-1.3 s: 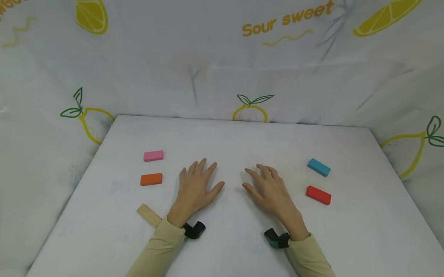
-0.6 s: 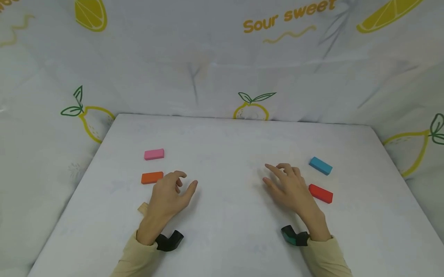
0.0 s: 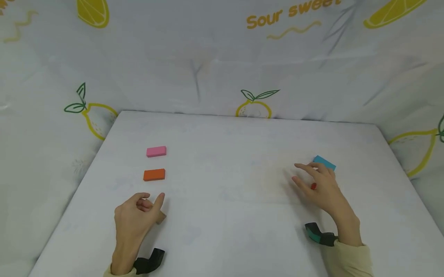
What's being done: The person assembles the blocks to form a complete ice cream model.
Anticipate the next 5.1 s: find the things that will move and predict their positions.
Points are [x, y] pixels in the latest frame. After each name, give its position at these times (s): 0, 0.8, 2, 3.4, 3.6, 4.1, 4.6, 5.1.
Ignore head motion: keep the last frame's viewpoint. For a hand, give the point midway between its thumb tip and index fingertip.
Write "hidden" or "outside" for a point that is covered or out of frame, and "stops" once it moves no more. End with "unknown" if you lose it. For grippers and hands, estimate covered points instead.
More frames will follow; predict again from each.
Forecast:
plain wooden block: [157, 214] [154, 211] [201, 198] [236, 192] stops
red block: [314, 186] [314, 186] [314, 186] [314, 185] [314, 186] [308, 182] [292, 174] [274, 168]
left hand: [161, 198] [155, 209] [204, 201] [240, 196] [242, 193] stops
right hand: [301, 174] [324, 189] [315, 189] [317, 190] [318, 190] [312, 186] [296, 178] [278, 172]

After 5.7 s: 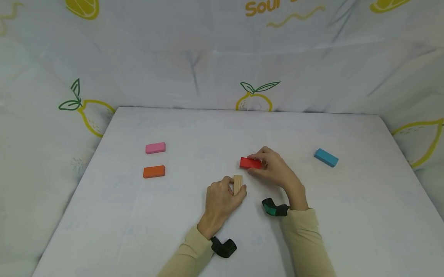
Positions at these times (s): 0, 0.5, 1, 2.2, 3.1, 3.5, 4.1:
red block: [251, 163] [243, 166] [242, 167] [238, 170] stops
left hand: [244, 186] [244, 186] [244, 187] [244, 186] [243, 186] [244, 186] [233, 168]
right hand: [255, 166] [248, 169] [249, 168] [248, 173] stops

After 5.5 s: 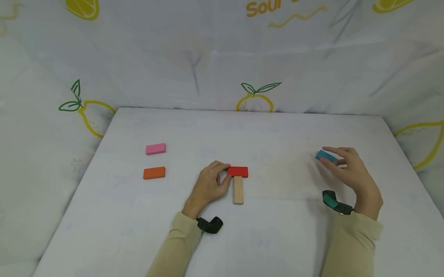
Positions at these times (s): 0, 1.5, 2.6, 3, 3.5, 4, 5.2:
blue block: [327, 158] [306, 153] [265, 157] [259, 160] [254, 162] [250, 162] [243, 162]
right hand: [328, 155] [310, 154] [270, 159] [264, 162] [259, 165] [255, 165] [255, 164]

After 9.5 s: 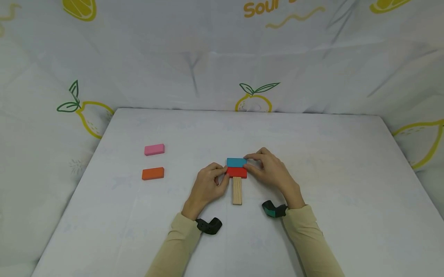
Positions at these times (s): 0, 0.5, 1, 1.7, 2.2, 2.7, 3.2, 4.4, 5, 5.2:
orange block: [153, 174] [153, 174] [153, 174] [153, 174] [153, 174] [153, 174] [153, 173] [175, 163] [200, 155] [204, 154]
left hand: [233, 171] [232, 170] [210, 172] [163, 176] [151, 175] [150, 175] [150, 176] [172, 167] [198, 157] [203, 155]

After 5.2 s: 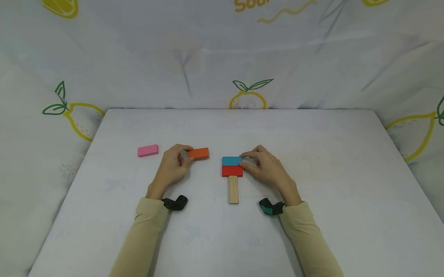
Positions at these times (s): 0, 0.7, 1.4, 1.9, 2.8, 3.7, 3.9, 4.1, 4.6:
orange block: [198, 154] [213, 153] [216, 153] [216, 153] [221, 153] [228, 153] stops
left hand: [197, 155] [212, 153] [214, 153] [212, 152] [218, 153] [225, 152] stops

